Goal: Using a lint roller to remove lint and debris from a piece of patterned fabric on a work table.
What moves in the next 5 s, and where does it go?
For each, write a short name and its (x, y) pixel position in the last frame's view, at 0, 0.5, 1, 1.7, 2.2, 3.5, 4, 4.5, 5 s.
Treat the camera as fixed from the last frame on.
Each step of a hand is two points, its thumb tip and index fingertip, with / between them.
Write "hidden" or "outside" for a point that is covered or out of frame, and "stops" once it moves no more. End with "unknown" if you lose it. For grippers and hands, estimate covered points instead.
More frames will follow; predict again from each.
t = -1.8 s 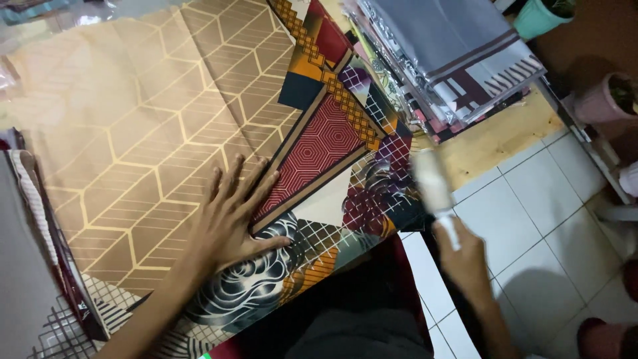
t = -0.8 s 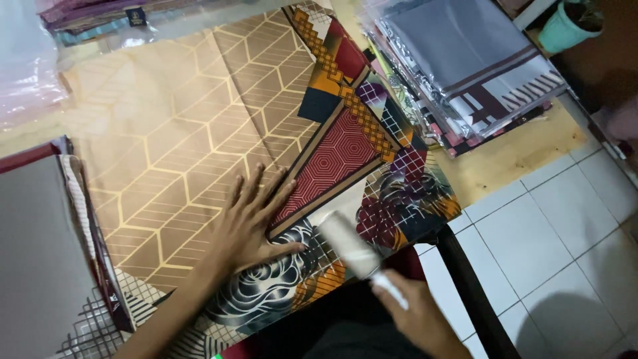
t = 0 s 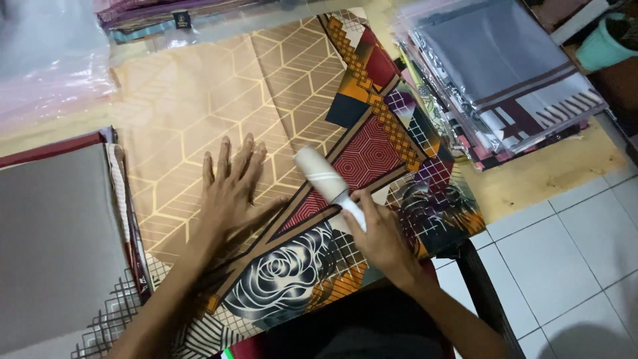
white lint roller: (327, 182) (384, 144) (423, 125) (427, 130) (415, 152) (242, 203) (221, 249) (229, 333) (227, 323)
left hand: (287, 203)/(264, 147) (285, 202)/(263, 147) (287, 204)/(263, 147) (286, 205)/(263, 148) (282, 205)/(259, 146) (194, 153)/(187, 141) (184, 155)/(182, 137) stops
right hand: (341, 214)/(347, 201) (389, 182)/(397, 175) (422, 156)/(432, 152) (427, 161)/(439, 156) (419, 184)/(432, 180) (276, 213)/(275, 200) (260, 251)/(257, 237) (269, 311)/(267, 300) (268, 306)/(262, 294)

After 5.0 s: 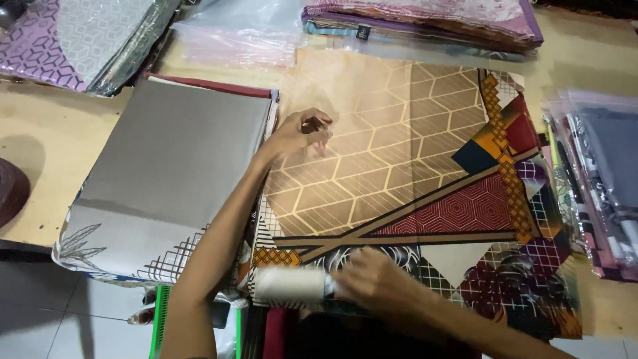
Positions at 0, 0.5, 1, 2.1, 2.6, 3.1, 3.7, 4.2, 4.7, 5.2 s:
white lint roller: (296, 286) (304, 258) (337, 276) (415, 278) (514, 296) (495, 290) (528, 302) (447, 207) (540, 203) (491, 203)
left hand: (331, 135)/(332, 122) (331, 138)/(331, 127) (320, 191)/(325, 166) (335, 250)/(322, 208) (337, 250)/(327, 205) (336, 250)/(325, 205) (339, 250)/(328, 206) (405, 192)/(395, 151) (395, 187)/(389, 149) (395, 187)/(389, 149)
right hand: (335, 291)/(335, 279) (340, 278)/(339, 260) (364, 321)/(353, 312) (416, 329)/(401, 320) (504, 336)/(490, 330) (493, 340)/(477, 331) (519, 347)/(509, 343) (442, 245)/(448, 241) (527, 239)/(544, 230) (486, 246)/(500, 235)

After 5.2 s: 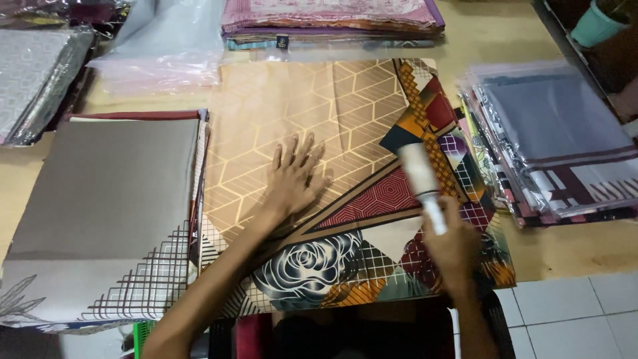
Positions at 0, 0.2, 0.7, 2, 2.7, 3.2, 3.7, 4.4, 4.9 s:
white lint roller: (422, 178) (444, 174) (466, 169) (462, 167) (455, 168) (477, 168) (472, 176) (452, 192) (479, 212)
right hand: (425, 218)/(435, 206) (445, 209)/(453, 200) (466, 203)/(475, 193) (461, 201)/(472, 194) (451, 204)/(466, 194) (472, 201)/(487, 192) (467, 209)/(481, 199) (445, 233)/(460, 222) (473, 252)/(488, 243)

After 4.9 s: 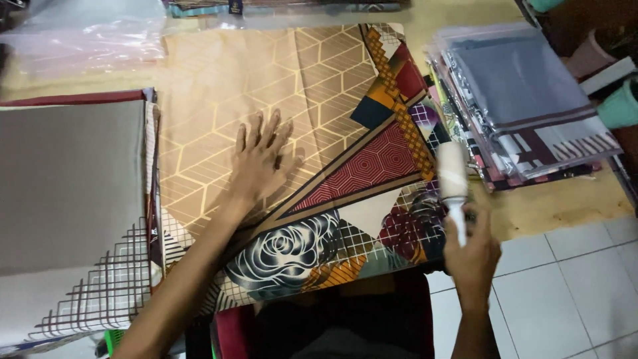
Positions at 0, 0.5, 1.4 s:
white lint roller: (453, 181) (471, 215) (400, 189)
left hand: (301, 152)/(292, 119) (308, 167)/(294, 119) (302, 162)/(289, 121)
right hand: (449, 221)/(463, 211) (466, 253)/(480, 246) (408, 231)/(415, 218)

